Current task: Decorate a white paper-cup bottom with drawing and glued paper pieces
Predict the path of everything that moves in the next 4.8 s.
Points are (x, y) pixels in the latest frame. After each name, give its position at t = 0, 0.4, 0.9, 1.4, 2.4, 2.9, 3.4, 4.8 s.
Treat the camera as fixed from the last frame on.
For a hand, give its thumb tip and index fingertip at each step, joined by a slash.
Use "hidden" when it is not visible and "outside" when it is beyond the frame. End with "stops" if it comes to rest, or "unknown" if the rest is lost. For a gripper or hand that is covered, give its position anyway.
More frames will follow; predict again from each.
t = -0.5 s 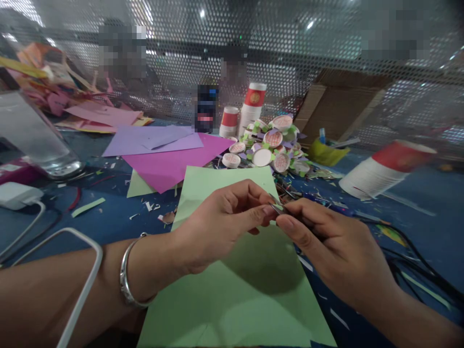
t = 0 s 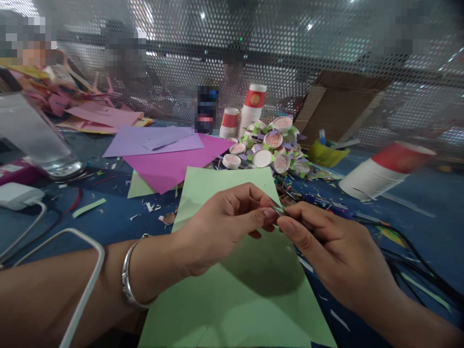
dark thread snips: (286, 209) (292, 209) (301, 208) (298, 206) (284, 213) (283, 213) (282, 209) (310, 221)
left hand: (283, 210)/(273, 215) (283, 207)/(271, 216) (281, 219)/(275, 224) (281, 211)/(268, 215) (283, 212)/(271, 216) (285, 210)/(271, 216) (284, 211)/(271, 218) (280, 225)/(268, 222)

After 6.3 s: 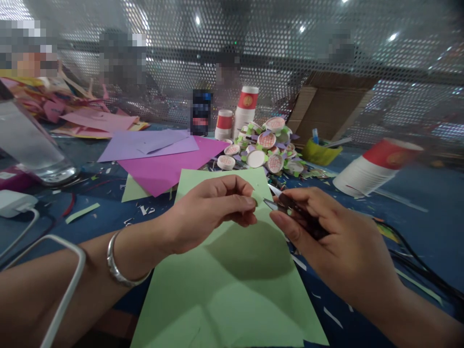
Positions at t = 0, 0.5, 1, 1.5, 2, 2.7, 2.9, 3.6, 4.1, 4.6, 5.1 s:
small green paper cutout: (257, 199) (257, 214) (259, 217) (259, 210) (257, 206) (267, 216) (260, 216) (275, 208) (278, 206) (272, 208) (265, 214)
dark thread snips: (294, 210) (284, 216) (278, 218) (293, 211) (281, 217) (280, 224) (287, 226) (304, 211) (312, 212) (303, 217) (297, 220)
light green paper sheets: (226, 253) (226, 253) (226, 253) (226, 253) (226, 253) (226, 253) (226, 253) (225, 238) (183, 191) (130, 170) (126, 185)
left hand: (258, 200)/(253, 201) (259, 218)/(251, 221) (261, 223)/(252, 226) (259, 214)/(252, 214) (258, 208)/(249, 210) (267, 221)/(257, 221) (264, 223)/(256, 222) (188, 189)/(187, 170) (161, 148)/(160, 141) (147, 116)/(150, 102) (269, 227)/(269, 225)
right hand: (272, 212)/(276, 203) (270, 224)/(272, 206) (271, 227)/(272, 217) (276, 211)/(280, 211) (266, 220)/(263, 221) (272, 211)/(272, 217) (254, 222)/(269, 224) (274, 209)/(280, 210) (276, 209)/(284, 211) (270, 211)/(277, 213) (266, 214)/(271, 218)

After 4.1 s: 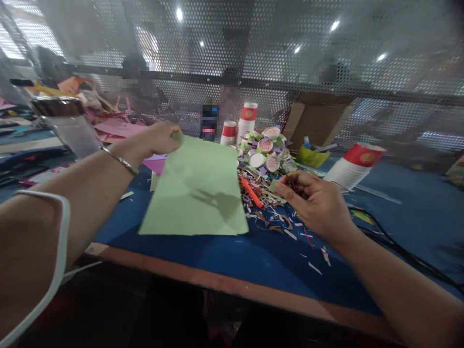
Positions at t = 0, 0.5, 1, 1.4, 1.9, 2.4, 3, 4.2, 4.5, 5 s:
small green paper cutout: (273, 186) (269, 188) (265, 193) (259, 192) (239, 174) (247, 187) (258, 199) (258, 205) stops
dark thread snips: (294, 186) (290, 191) (285, 193) (275, 196) (265, 196) (261, 219) stops
light green paper sheets: (199, 184) (161, 165) (165, 172) stops
left hand: (183, 150)/(182, 144) (176, 125)/(177, 115) (267, 201)/(267, 201) (264, 199)/(258, 195) (240, 177)/(234, 177) (251, 188)/(242, 188) (257, 201)/(252, 200) (260, 201)/(262, 202) (260, 201)/(263, 203) (257, 203)/(256, 201)
right hand: (271, 186)/(278, 190) (268, 188)/(273, 194) (265, 190)/(269, 197) (258, 194)/(262, 202) (256, 203)/(257, 203) (260, 210)/(258, 201) (266, 203)/(262, 198) (268, 207)/(260, 207) stops

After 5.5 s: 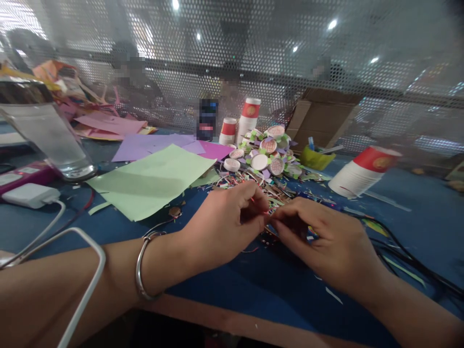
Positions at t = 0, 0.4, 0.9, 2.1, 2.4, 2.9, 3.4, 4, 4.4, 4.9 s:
small green paper cutout: (268, 218) hidden hidden (283, 215) (282, 209) (280, 209) (278, 210) (275, 209) (274, 202) (275, 202)
white paper-cup bottom with red drawing: (232, 164) (232, 164) (232, 164) (248, 156) (237, 208) hidden hidden hidden hidden hidden
left hand: (262, 220)/(265, 218) (261, 227)/(262, 232) (269, 226)/(264, 232) (240, 163)/(241, 164) (220, 208)/(226, 216) (274, 208)/(269, 213) (273, 216)/(269, 227) (277, 207)/(274, 218) (281, 214)/(271, 219) (273, 212)/(270, 218)
right hand: (277, 221)/(276, 227) (271, 222)/(271, 229) (274, 222)/(275, 229) (286, 216)/(289, 225) (286, 209)/(289, 217) (281, 211)/(283, 218) (277, 213)/(279, 222) (276, 207)/(276, 218) (278, 204)/(277, 213) (280, 205)/(276, 211)

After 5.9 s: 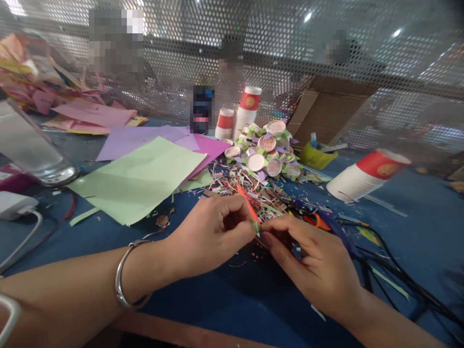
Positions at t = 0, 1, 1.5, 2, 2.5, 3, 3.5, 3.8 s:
small green paper cutout: (257, 228) (257, 233) (244, 266) (245, 272) stops
white paper-cup bottom with red drawing: hidden hidden (210, 211) (211, 210) (245, 230) (251, 247) (250, 234) (241, 194)
left hand: (250, 227)/(247, 237) (253, 238)/(251, 239) (225, 222)/(226, 201) (208, 221)/(219, 201) (237, 230)/(247, 211) (253, 238)/(248, 223) (252, 230)/(260, 218) (234, 191)/(240, 190)
right hand: (265, 234)/(260, 236) (263, 237)/(259, 239) (250, 263)/(248, 268) (250, 266)/(245, 269) (259, 234)/(256, 238) (260, 231)/(256, 237) (273, 216)/(266, 213) (313, 198)/(310, 197)

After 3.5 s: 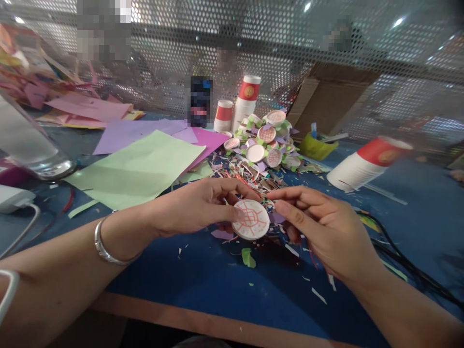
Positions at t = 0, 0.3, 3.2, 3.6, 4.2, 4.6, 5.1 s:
white paper-cup bottom with red drawing: (251, 219) (241, 181) (247, 205) (251, 218) (246, 193) (237, 188) (242, 194)
blue hot glue gun: (336, 213) (336, 213) (360, 205) (364, 209) (371, 216) (377, 221) (370, 232)
left hand: (253, 215)/(260, 204) (234, 179)/(240, 177) (261, 210)/(259, 202) (272, 226)/(265, 213) (257, 179)/(251, 187) (250, 169)/(248, 188) (257, 175)/(244, 191)
right hand: (274, 202)/(267, 200) (314, 184)/(310, 185) (322, 224)/(326, 242) unknown

